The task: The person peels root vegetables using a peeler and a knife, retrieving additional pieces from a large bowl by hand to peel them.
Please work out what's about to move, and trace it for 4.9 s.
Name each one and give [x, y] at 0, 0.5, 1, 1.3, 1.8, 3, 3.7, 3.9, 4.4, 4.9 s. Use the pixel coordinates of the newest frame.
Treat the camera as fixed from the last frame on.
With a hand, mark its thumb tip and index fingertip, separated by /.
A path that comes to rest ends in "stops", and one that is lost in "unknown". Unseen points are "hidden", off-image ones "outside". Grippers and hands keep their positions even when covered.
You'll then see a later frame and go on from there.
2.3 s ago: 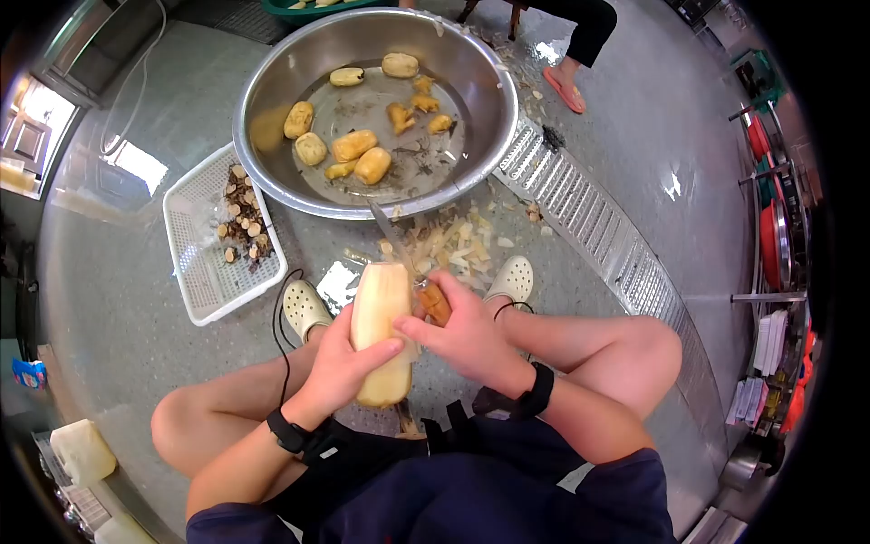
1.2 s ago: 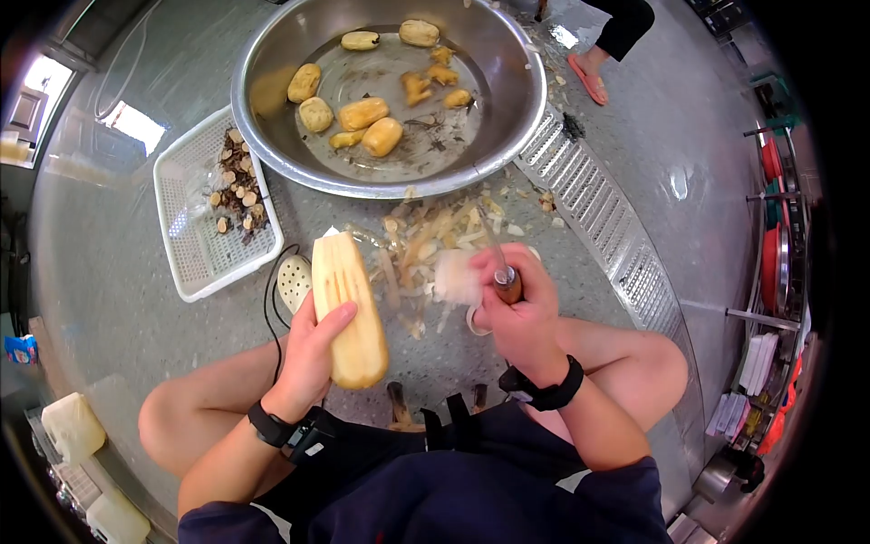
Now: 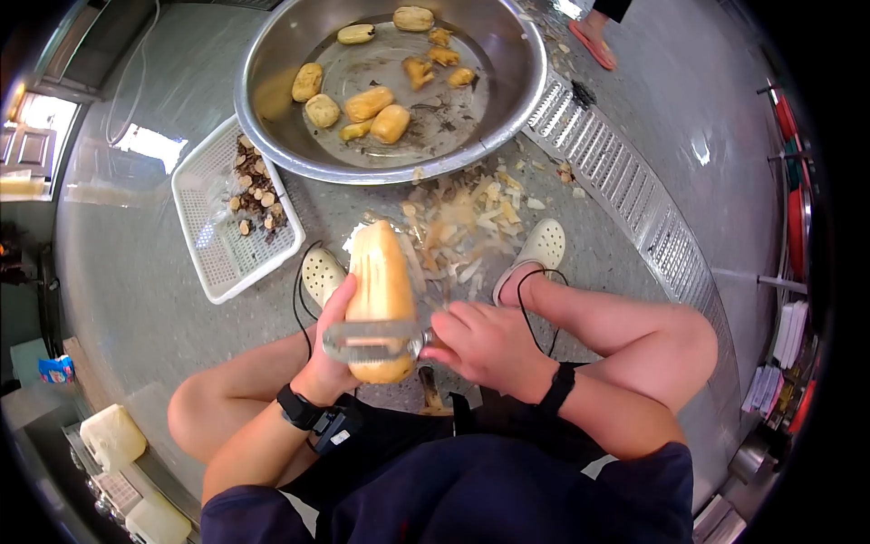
long pale lotus root: [381, 301] [402, 333] [376, 299] [383, 297] [386, 301] [371, 296] [403, 340] [390, 323] stops
metal peeler with wooden handle: [394, 340] [471, 237] [435, 284] [391, 350] [398, 327] [384, 344] [481, 216] [469, 228] [420, 279] [460, 228]
left hand: [341, 273]/[397, 278] [375, 298]/[435, 322] [339, 271]/[396, 280] [343, 272]/[404, 284] [354, 281]/[407, 292] [332, 272]/[394, 279] [384, 304]/[434, 337] [364, 289]/[422, 317] [360, 287]/[420, 313] [349, 281]/[417, 305]
right hand: [425, 352]/[447, 332] [484, 256]/[491, 267] [449, 321]/[453, 314] [420, 368]/[436, 345] [428, 341]/[446, 329] [421, 365]/[438, 342] [486, 242]/[500, 244] [472, 246]/[481, 251] [442, 304]/[459, 289] [476, 253]/[480, 266]

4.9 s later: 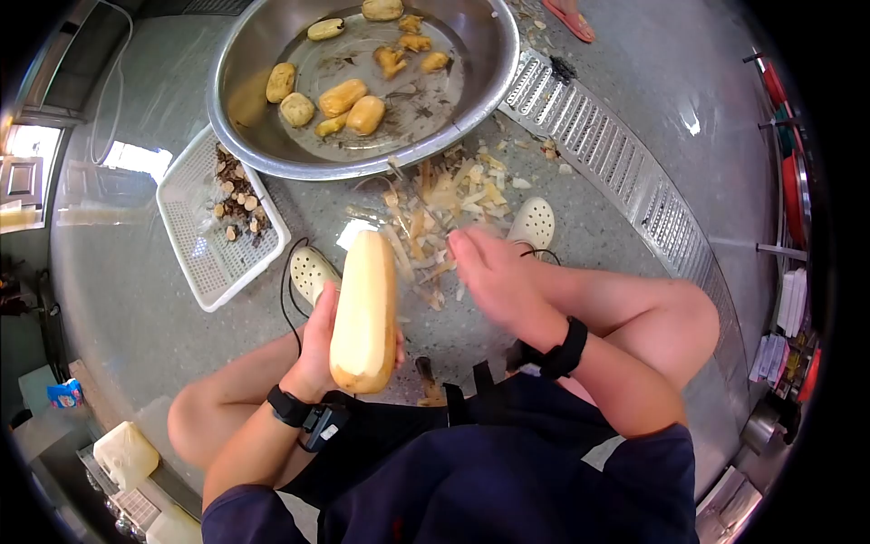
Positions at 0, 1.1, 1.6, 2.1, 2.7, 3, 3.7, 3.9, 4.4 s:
long pale lotus root: [364, 313] [356, 295] [365, 316] [352, 286] [377, 321] [355, 304] [361, 318] [343, 296] [384, 310]
metal peeler with wooden handle: [432, 215] [371, 305] [442, 197] [360, 348] [448, 201] [413, 233] [442, 191] [427, 199] [415, 243]
left hand: [323, 279]/[394, 297] [316, 273]/[379, 281] [324, 287]/[394, 295] [303, 269]/[373, 267] [336, 292]/[407, 304] [317, 276]/[383, 274] [330, 287]/[390, 290] [303, 272]/[375, 283] [413, 348]/[375, 262]
right hand: [450, 239]/[458, 252] [402, 318]/[423, 304] [457, 220]/[467, 235] [396, 363]/[415, 339] [465, 213]/[476, 224] [435, 258]/[452, 255] [461, 219]/[473, 224] [441, 228]/[450, 242] [425, 276]/[405, 290]

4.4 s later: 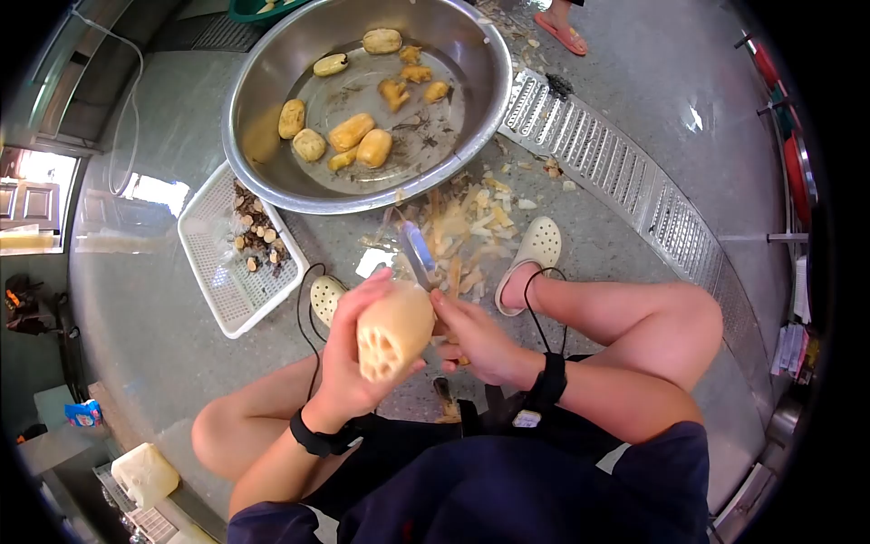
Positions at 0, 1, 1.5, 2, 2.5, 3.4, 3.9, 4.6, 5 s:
long pale lotus root: [394, 330] [375, 316] [378, 329] [375, 305] [385, 312] [386, 322] [381, 309] [393, 325] [383, 324]
metal peeler with wooden handle: [421, 269] [401, 287] [400, 279] [386, 312] [423, 269] [403, 288] [417, 253] [421, 239] [388, 313]
left hand: [421, 363]/[383, 288] [408, 341]/[373, 290] [408, 337]/[376, 304] [406, 332]/[382, 295] [402, 344]/[365, 304] [396, 344]/[362, 307] [395, 336]/[351, 288] [417, 363]/[409, 287] [400, 361]/[392, 305]
right hand: [431, 299]/[415, 312] [432, 318]/[429, 282] [429, 298]/[443, 290] [421, 323]/[435, 306] [443, 288]/[453, 278] [426, 302]/[445, 297] [437, 268]/[446, 274] [427, 288]/[410, 289] [427, 323]/[434, 297]

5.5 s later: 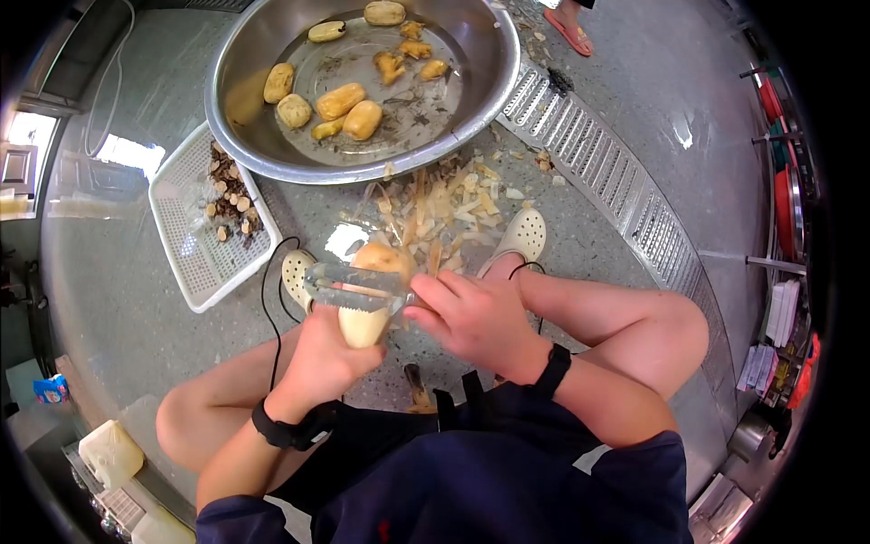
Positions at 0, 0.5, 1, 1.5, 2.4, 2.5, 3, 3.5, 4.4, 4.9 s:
long pale lotus root: [367, 302] [383, 312] [364, 300] [363, 295] [371, 305] [371, 301] [366, 302] [382, 318] [397, 311] [366, 297]
metal peeler with wooden handle: [372, 292] [422, 248] [373, 293] [411, 257] [453, 230] [437, 228] [431, 217] [413, 249] [441, 232] [398, 271]
left hand: [382, 354]/[372, 292] [387, 355]/[375, 294] [368, 346]/[362, 285] [362, 335]/[336, 274] [359, 340]/[339, 280] [361, 340]/[339, 279] [362, 335]/[331, 272] [379, 350]/[360, 284] [405, 349]/[361, 274] [373, 327]/[336, 279]
right hand: [414, 308]/[424, 288] [449, 260]/[460, 262] [417, 311]/[432, 292] [432, 276]/[444, 268] [466, 255]/[475, 252] [465, 252]/[470, 251] [450, 253]/[454, 260] [425, 297]/[436, 266] [419, 319]/[416, 260] [432, 289]/[444, 274]

